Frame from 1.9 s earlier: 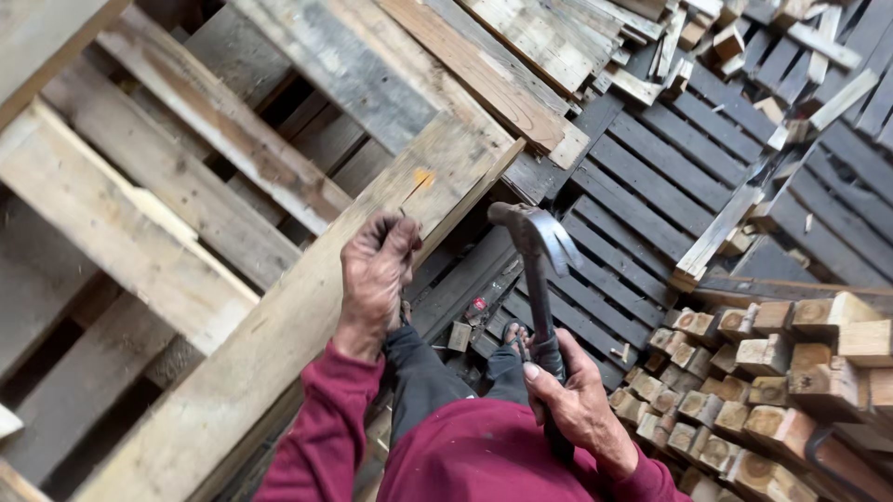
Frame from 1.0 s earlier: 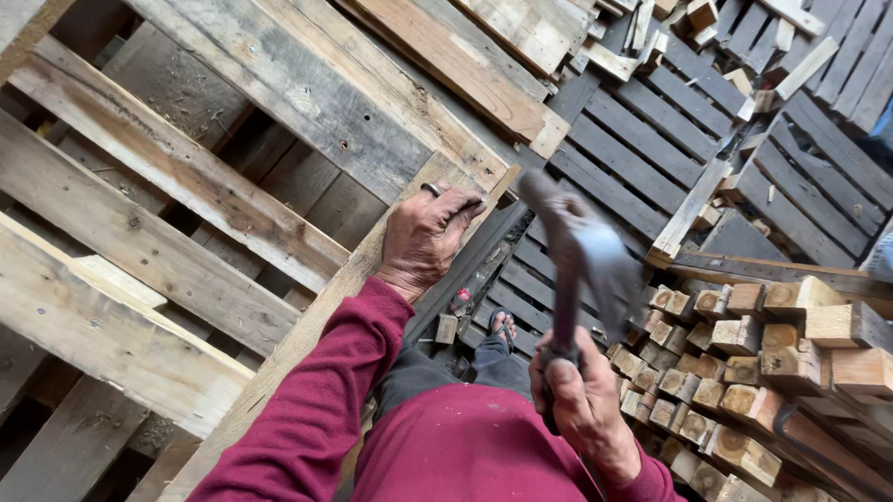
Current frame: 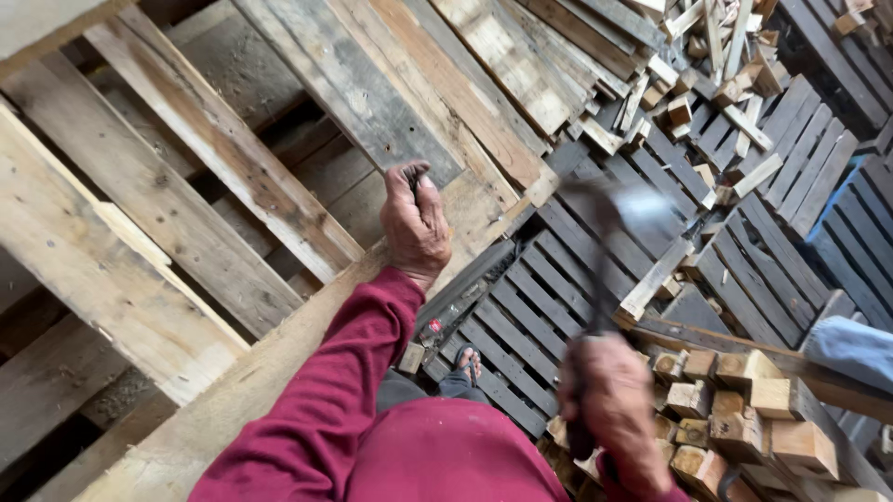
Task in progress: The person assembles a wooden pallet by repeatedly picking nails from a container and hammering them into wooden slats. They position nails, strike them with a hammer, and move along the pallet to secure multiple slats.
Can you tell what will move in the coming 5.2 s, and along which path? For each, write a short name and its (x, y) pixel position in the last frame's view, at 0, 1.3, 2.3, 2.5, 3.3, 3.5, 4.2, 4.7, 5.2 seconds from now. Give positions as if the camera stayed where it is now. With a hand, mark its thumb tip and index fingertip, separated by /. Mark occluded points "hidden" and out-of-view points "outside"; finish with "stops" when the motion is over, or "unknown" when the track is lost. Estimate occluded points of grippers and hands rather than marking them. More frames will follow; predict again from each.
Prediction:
claw hammer: (600, 286) (799, 486) (435, 383) (426, 379) (242, 317) (196, 307) (111, 317) (109, 359) (14, 429)
handful of nails: (414, 176) (410, 200) (383, 500) outside outside outside outside outside outside
left hand: (424, 177)/(426, 167) (424, 191)/(427, 194) (358, 493)/(367, 473) outside outside outside outside outside outside
right hand: (595, 342)/(578, 365) (705, 409)/(657, 400) (467, 426)/(475, 430) (453, 403)/(469, 404) (291, 319)/(317, 311) (231, 287)/(272, 308) (139, 296)/(190, 321) (170, 373)/(206, 352) (76, 444)/(132, 407)

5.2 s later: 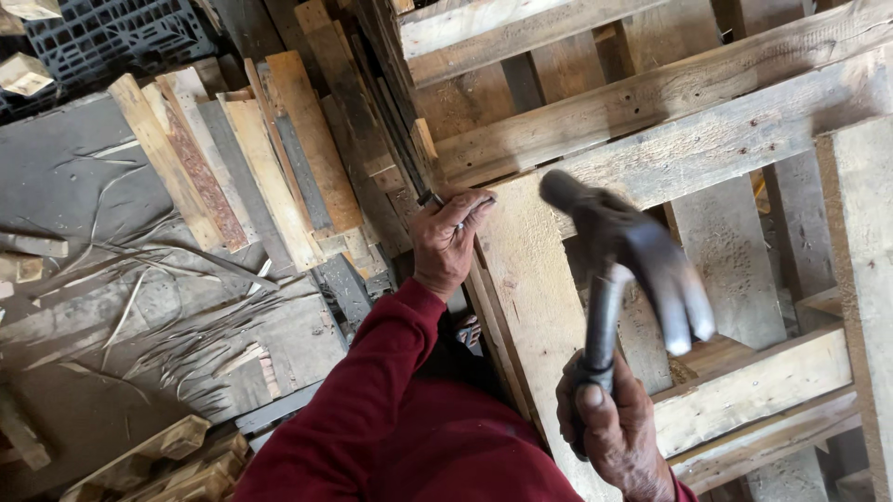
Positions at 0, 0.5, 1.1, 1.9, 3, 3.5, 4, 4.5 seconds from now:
claw hammer: (604, 307) (564, 283) (641, 331) (643, 249) (624, 227) (601, 232) (588, 308) (584, 290)
handful of nails: (449, 212) (448, 208) (477, 262) (487, 273) (483, 268) stops
pale plank with orange mark: (551, 356) (551, 356) (570, 360) (581, 363) (581, 341) (576, 336) (568, 359) (573, 372)
single steel nail: (486, 202) (492, 201) (505, 201) (505, 201) (505, 201) (505, 201) (505, 201) hidden
left hand: (488, 205)/(489, 196) (492, 202)/(493, 191) (508, 241)/(505, 224) (514, 254)/(485, 218) (508, 245)/(493, 222) (511, 241)/(506, 223) (510, 248)/(500, 221) (511, 246)/(506, 231)
right hand: (593, 383)/(569, 373) (550, 359)/(548, 357) (661, 388)/(622, 414) (700, 291)/(702, 327) (673, 256)/(681, 288) (639, 271)/(634, 291) (596, 358)/(584, 363) (623, 332)/(603, 342)

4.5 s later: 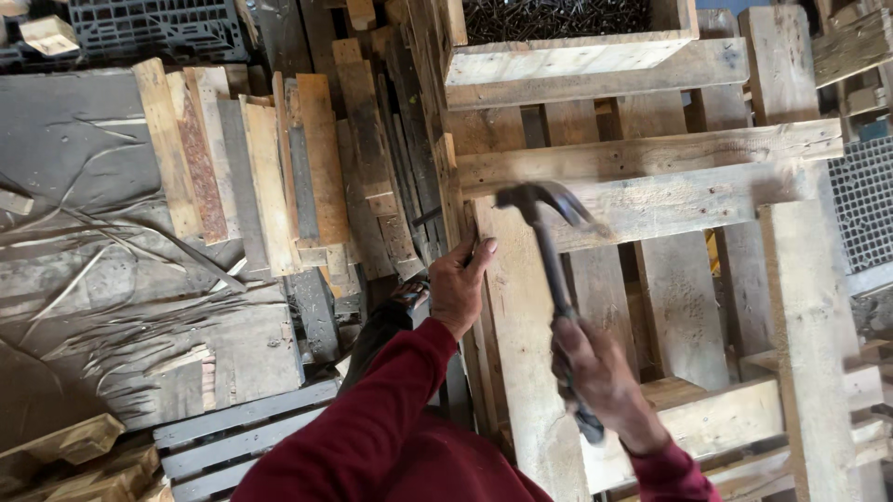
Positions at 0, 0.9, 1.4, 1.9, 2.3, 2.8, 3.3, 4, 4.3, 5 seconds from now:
claw hammer: (555, 286) (674, 325) (689, 332) (713, 307) (569, 279) (468, 469) outside outside outside outside
handful of nails: (469, 259) (471, 259) (473, 261) (477, 257) (463, 264) (541, 237) (565, 285) (563, 296) (553, 288) hidden
pale plank with orange mark: (533, 376) (541, 365) (541, 361) (548, 361) (521, 446) stops
left hand: (494, 241)/(489, 234) (495, 248)/(487, 233) (496, 249)/(483, 226) (500, 245)/(497, 236) (488, 259)/(489, 252) (569, 241)/(574, 251) (577, 291)/(561, 288) (564, 298)/(555, 299) (552, 295)/(546, 294) (587, 322)/(578, 316)
right hand: (586, 325)/(566, 340) (657, 325)/(612, 309) (639, 318)/(609, 315) (659, 300)/(620, 303) (583, 326)/(580, 346) outside outside outside outside outside

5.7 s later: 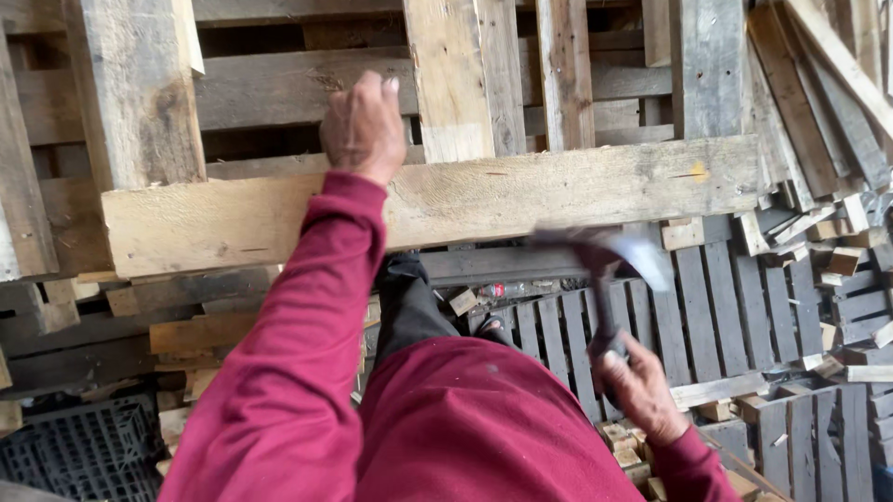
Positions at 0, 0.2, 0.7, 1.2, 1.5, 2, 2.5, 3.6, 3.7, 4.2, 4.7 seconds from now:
claw hammer: (604, 310) (562, 318) (539, 238) (555, 266) (579, 289) (446, 316) (475, 315) (549, 286) (549, 283) (560, 296) (618, 320)
handful of nails: hidden hidden hidden hidden hidden (403, 97) (400, 103) (444, 192) (445, 192) (456, 199) (467, 200)
single steel nail: hidden hidden hidden hidden hidden hidden hidden (468, 186) (467, 186) (482, 203) (490, 207)
left hand: (387, 79)/(387, 104) (414, 91)/(410, 113) (410, 93)/(403, 123) (386, 76)/(390, 97) (382, 78)/(390, 102) (414, 91)/(415, 106) (413, 92)/(413, 115) (466, 195)/(473, 196) (472, 200)/(472, 186) (489, 215)/(490, 200) (500, 214)/(498, 203)
right hand: (605, 353)/(593, 357) (576, 359)/(571, 377) (525, 266)/(532, 264) (546, 286)/(549, 298) (585, 332)/(582, 346) (502, 357)/(509, 324) (518, 370)/(529, 342) (536, 335)/(537, 342) (538, 339)/(540, 348) (552, 354)/(549, 360) (589, 379)/(577, 368)

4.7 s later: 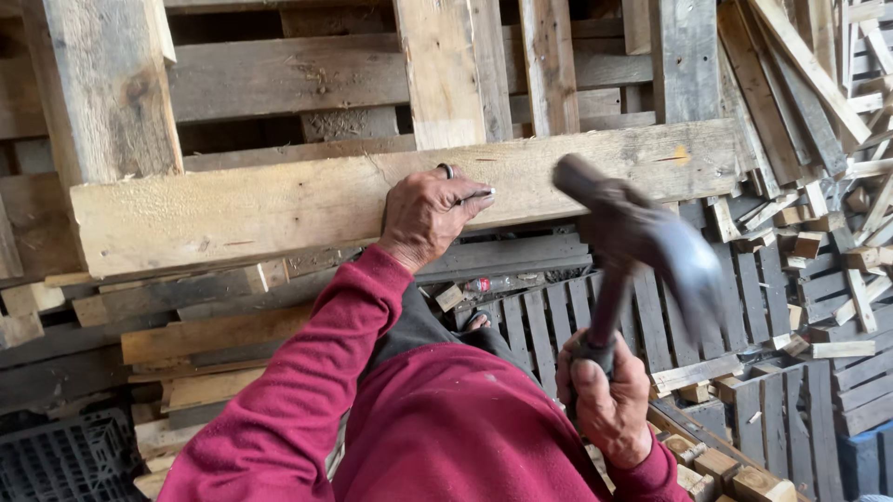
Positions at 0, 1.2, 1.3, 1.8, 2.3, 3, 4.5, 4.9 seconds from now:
claw hammer: (608, 300) (568, 268) (696, 228) (622, 244) (563, 251) (357, 138) hidden outside
handful of nails: (458, 188) (374, 151) (372, 148) (363, 144) (363, 141) (81, 135) outside outside
left hand: (490, 201)/(488, 190) (384, 133)/(394, 130) (390, 136)/(395, 132) (374, 139)/(378, 119) (367, 133)/(370, 112) (32, 118)/(11, 95) outside outside
right hand: (583, 358)/(570, 348) (567, 306)/(561, 336) (670, 296)/(654, 322) (615, 282)/(601, 326) (574, 310)/(569, 320) (407, 179)/(406, 133) outside outside

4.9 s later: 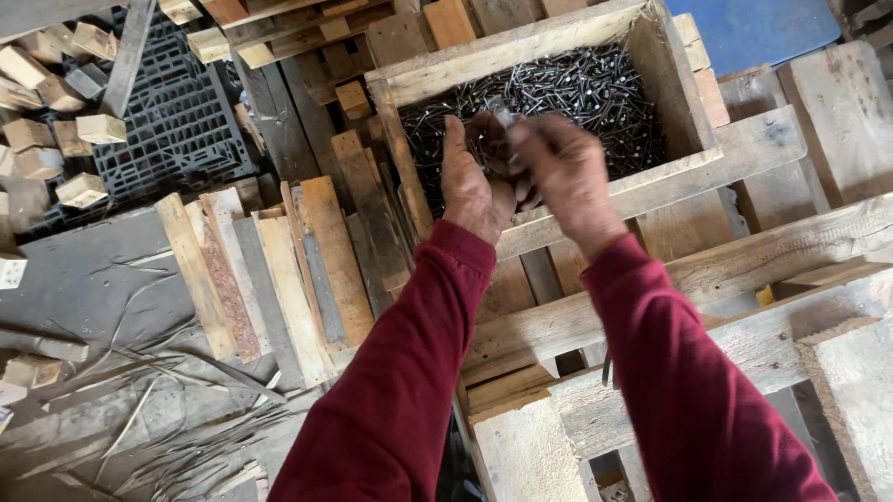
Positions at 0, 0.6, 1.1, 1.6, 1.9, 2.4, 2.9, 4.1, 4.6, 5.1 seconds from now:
claw hammer: (608, 370) (608, 370) (608, 370) (608, 370) (608, 370) (608, 370) (608, 370) outside outside outside
handful of nails: (491, 146) (454, 131) (468, 141) (492, 150) (453, 136) (472, 175) (526, 241) outside outside outside
weathered grey plank with brown knot: (858, 404) (858, 404) (858, 404) (858, 404) (858, 404) (858, 404) (858, 404) (858, 404) (858, 404) (764, 463)
left hand: (445, 111)/(486, 115) (432, 83)/(464, 83) (450, 93)/(472, 118) (449, 95)/(492, 115) (417, 90)/(449, 114) (441, 128)/(468, 148) (530, 210)/(531, 220) outside outside outside
right hand: (514, 138)/(507, 140) (506, 158)/(508, 142) (514, 143)/(518, 146) (499, 158)/(501, 138) (513, 141)/(505, 131) (501, 161)/(502, 152) (539, 231)/(542, 235) outside outside outside

